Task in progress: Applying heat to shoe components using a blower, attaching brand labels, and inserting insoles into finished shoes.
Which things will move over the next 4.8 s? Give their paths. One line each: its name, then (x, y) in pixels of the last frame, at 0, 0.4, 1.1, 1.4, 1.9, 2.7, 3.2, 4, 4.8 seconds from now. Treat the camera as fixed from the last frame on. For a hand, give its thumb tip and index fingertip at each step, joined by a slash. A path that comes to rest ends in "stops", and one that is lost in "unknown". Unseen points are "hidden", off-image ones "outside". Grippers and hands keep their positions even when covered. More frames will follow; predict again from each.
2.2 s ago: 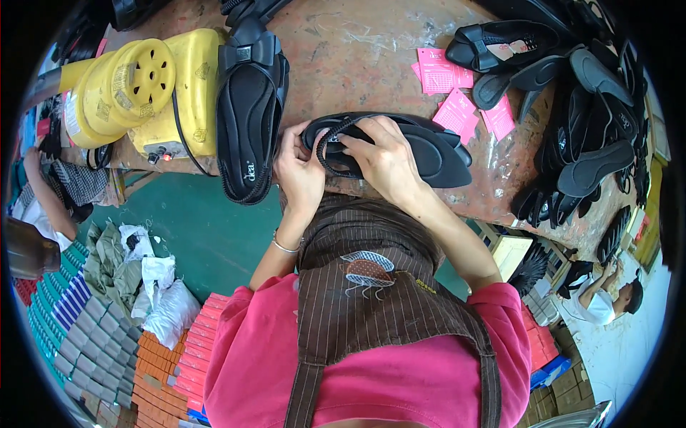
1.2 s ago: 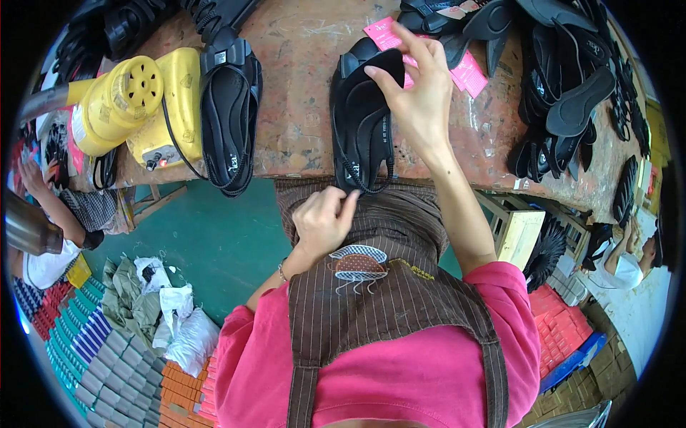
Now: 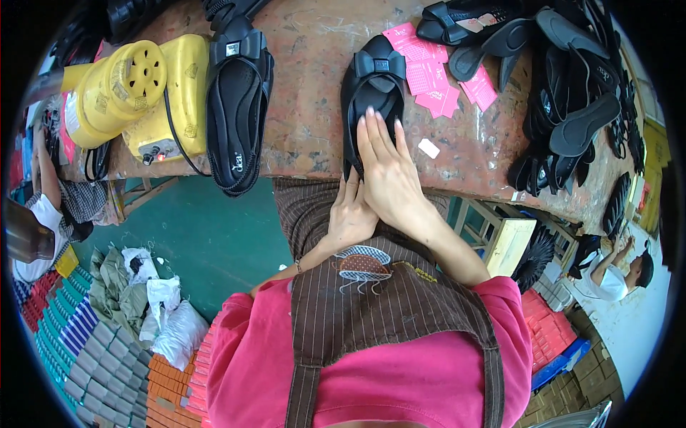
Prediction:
black slingback shoe with bow: (372, 105) (366, 97) (351, 94) (353, 101) (220, 104) (236, 94) stops
black insole with logo: (371, 116) (367, 111) (352, 106) (352, 115) (218, 121) (233, 110) stops
black slingback shoe with bow: hidden hidden outside outside outside outside (387, 139) (375, 149) (380, 151)
black insole with logo: (584, 124) (584, 124) (584, 124) (583, 122) (589, 142) (525, 154) (517, 161) (383, 143) (385, 141)
left hand: (371, 204)/(368, 175) (368, 195)/(365, 180) (361, 183)/(364, 158) (338, 128)/(321, 138) (184, 129)/(176, 128) unknown
right hand: (371, 151)/(366, 107) (363, 99)/(369, 70) (360, 94)/(358, 83) (586, 119)/(599, 128) (597, 138)/(598, 128) (561, 150)/(533, 110) (525, 161)/(522, 125) (354, 160)/(342, 147) (364, 165)/(340, 149)

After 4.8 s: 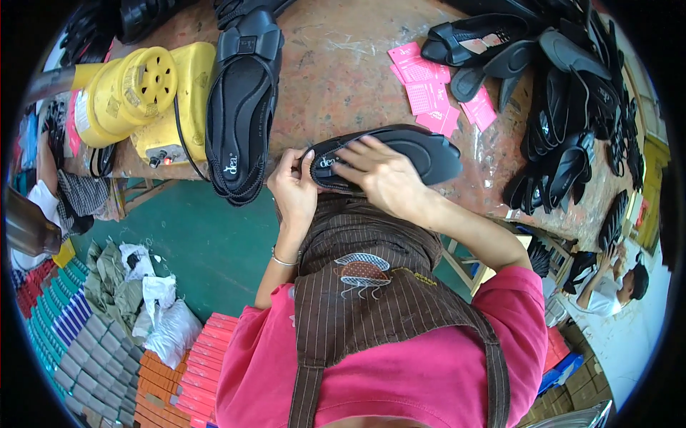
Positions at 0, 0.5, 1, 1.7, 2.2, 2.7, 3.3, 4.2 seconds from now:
black slingback shoe with bow: (381, 168) (369, 136) (372, 127) (376, 123) (370, 122) (362, 119) (257, 44) (233, 101)
black insole with logo: (386, 158) (376, 134) (370, 151) (375, 136) (367, 135) (357, 131) (255, 64) (231, 116)
black insole with logo: (575, 56) (575, 56) (575, 56) (575, 56) (575, 56) (575, 56) (555, 46) (571, 80)
left hand: (309, 150)/(309, 155) (347, 207)/(338, 203) (365, 214)/(371, 193) (371, 218)/(374, 196) (368, 206)/(372, 188) (358, 199)/(360, 183) (238, 99)/(230, 83) (448, 55)/(462, 40)
right hand: (364, 181)/(342, 164) (400, 93)/(423, 62) (367, 162)/(364, 134) (361, 161)/(362, 123) (354, 126)/(365, 98) (356, 127)/(354, 110) (568, 56)/(580, 69) (590, 88)/(579, 82)

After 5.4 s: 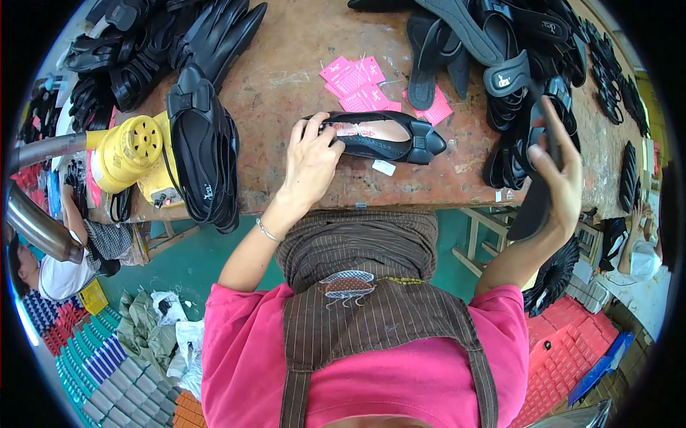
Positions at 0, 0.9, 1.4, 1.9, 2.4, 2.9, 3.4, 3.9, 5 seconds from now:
black slingback shoe with bow: (375, 137) (342, 205) (340, 208) (339, 196) (299, 152) (303, 138) (314, 142) (318, 137) (233, 125)
black insole with logo: (539, 163) (353, 201) (354, 202) (351, 184) (314, 168) (310, 153) (324, 152) (328, 150) (247, 138)
left hand: (339, 155)/(345, 141) (290, 214)/(279, 192) (296, 198)/(288, 192) (281, 197)/(281, 202) (343, 225)/(331, 217) (341, 224)/(342, 199) (342, 225)/(347, 205) (339, 222)/(343, 191) (204, 199)/(222, 189)
right hand: (530, 144)/(543, 103) (326, 216)/(313, 202) (328, 216)/(311, 200) (342, 210)/(325, 192) (311, 153)/(306, 131) (311, 151)/(301, 123) (319, 158)/(314, 118) (312, 130)/(312, 110) (248, 168)/(253, 129)

